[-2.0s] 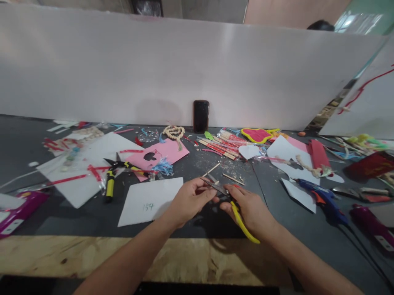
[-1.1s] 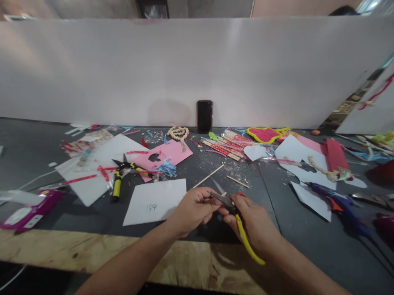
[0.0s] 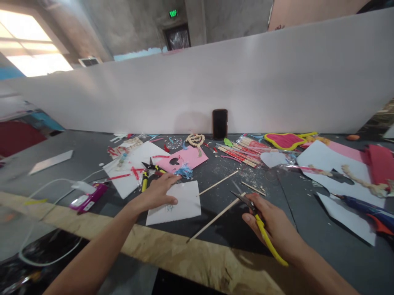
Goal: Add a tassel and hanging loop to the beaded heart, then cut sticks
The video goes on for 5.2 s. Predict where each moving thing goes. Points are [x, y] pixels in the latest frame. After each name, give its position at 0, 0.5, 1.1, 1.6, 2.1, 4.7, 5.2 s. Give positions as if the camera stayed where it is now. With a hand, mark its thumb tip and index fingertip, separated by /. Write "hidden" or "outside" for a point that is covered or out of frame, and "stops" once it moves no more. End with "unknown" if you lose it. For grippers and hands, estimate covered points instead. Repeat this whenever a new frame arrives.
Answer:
scissors with yellow and red handles: [256, 214] [254, 216] [257, 211] [258, 212] [252, 214] [249, 199] [249, 199]
white numbered card: [175, 203] [168, 185] [167, 169] [170, 169] stops
long wooden stick: [214, 220] [214, 220] [214, 220] [233, 193] [232, 194] [207, 212] [207, 212]
left hand: [175, 199]/[180, 177] [164, 173]/[165, 166] [185, 162]/[185, 153] [239, 198]/[239, 194] [234, 200]/[237, 203] unknown
right hand: [245, 212]/[242, 201] [244, 215]/[240, 201] [248, 209]/[245, 197] [248, 209]/[246, 195] [237, 223]/[240, 196] outside outside

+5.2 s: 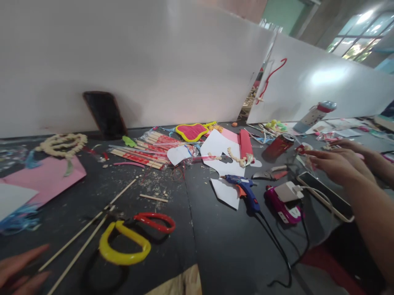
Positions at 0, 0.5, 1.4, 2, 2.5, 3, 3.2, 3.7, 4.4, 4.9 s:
beaded heart with tassel and loop: hidden [217, 169] outside hidden hidden hidden hidden hidden outside outside
right hand: [307, 151]/[305, 153] [235, 215]/[206, 194] outside outside unknown

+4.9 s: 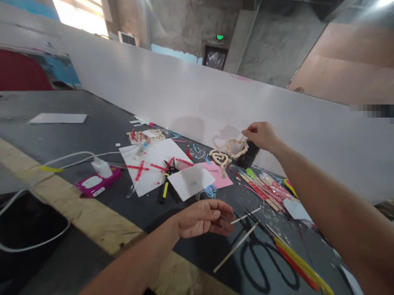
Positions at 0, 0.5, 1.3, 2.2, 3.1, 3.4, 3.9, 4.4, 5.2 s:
beaded heart with tassel and loop: [237, 148] [226, 154] [218, 154] [235, 157] [219, 157] stops
left hand: [220, 213]/[231, 210] [221, 213]/[232, 211] [219, 204]/[228, 202] [225, 216]/[234, 212] [223, 205]/[231, 206] [223, 204]/[231, 207] [222, 205]/[230, 206] [224, 212]/[233, 210] [227, 168]/[226, 161]
right hand: [243, 132]/[245, 135] [230, 138]/[233, 141] [224, 143]/[227, 147] [241, 138]/[242, 142] [223, 147]/[224, 146] [223, 147]/[224, 146] [222, 148]/[224, 147] [233, 140]/[236, 141] unknown

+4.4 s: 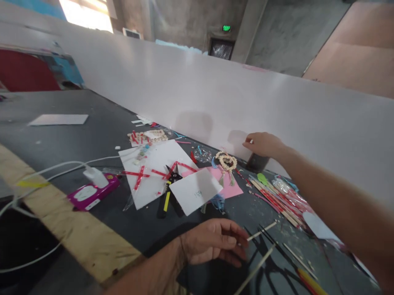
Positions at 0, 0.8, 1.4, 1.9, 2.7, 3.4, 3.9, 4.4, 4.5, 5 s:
scissors with yellow and red handles: [299, 271] [299, 271] [299, 271] [299, 271] [299, 271] [299, 271] [299, 271] [304, 283] [305, 285] outside
long wooden stick: [254, 270] [254, 270] [254, 270] [254, 270] [254, 270] [254, 270] [250, 284] [241, 274] [263, 250] [282, 278]
left hand: [238, 244]/[248, 238] [239, 179]/[236, 169] [237, 169]/[233, 160] [236, 168]/[232, 160] unknown

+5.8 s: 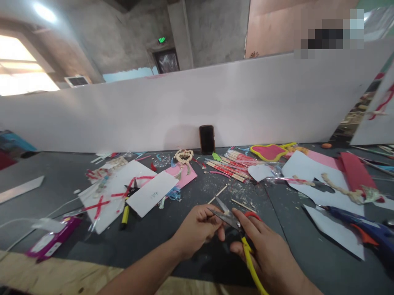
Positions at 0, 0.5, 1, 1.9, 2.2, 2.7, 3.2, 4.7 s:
scissors with yellow and red handles: [243, 234] [239, 236] [240, 244] [240, 247] [240, 243] [240, 246] [238, 239] [239, 243]
long wooden stick: [217, 216] [212, 223] [214, 231] [215, 234] [215, 229] stops
left hand: [227, 216]/[225, 225] [219, 219]/[223, 232] [222, 227]/[220, 241] [221, 230]/[217, 234] [222, 224]/[222, 232] [221, 224]/[222, 236] [218, 223]/[221, 231] [218, 226]/[223, 239]
right hand: [233, 240]/[232, 211] [229, 245]/[227, 212] [227, 249]/[226, 219] [228, 249]/[226, 223] [230, 243]/[228, 226] [227, 248]/[227, 241] [227, 248]/[227, 219] [229, 245]/[227, 232]

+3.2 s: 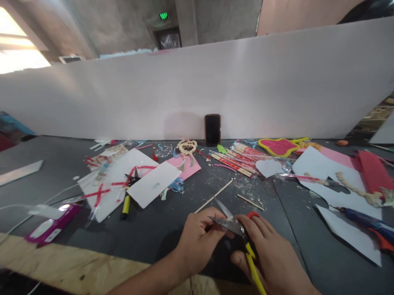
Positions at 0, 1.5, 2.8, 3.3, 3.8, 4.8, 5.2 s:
scissors with yellow and red handles: [246, 238] [247, 243] [252, 223] [250, 230] [283, 215] [281, 209] [274, 212]
long wooden stick: [219, 224] [221, 227] [199, 202] [189, 220] [190, 218] [183, 208] [202, 215]
thin wooden stick: [214, 197] [214, 197] [214, 197] [214, 197] [214, 197] [201, 184] [199, 183]
left hand: [228, 223]/[231, 232] [228, 226]/[233, 240] [211, 202]/[211, 202] [229, 217]/[223, 222] [221, 210]/[219, 212] [212, 198]/[212, 195] [232, 210]/[231, 212]
right hand: [235, 248]/[236, 218] [238, 245]/[235, 230] [243, 229]/[246, 208] [245, 236]/[241, 215] [276, 218]/[280, 205] [274, 212]/[279, 202] [265, 212]/[269, 198]

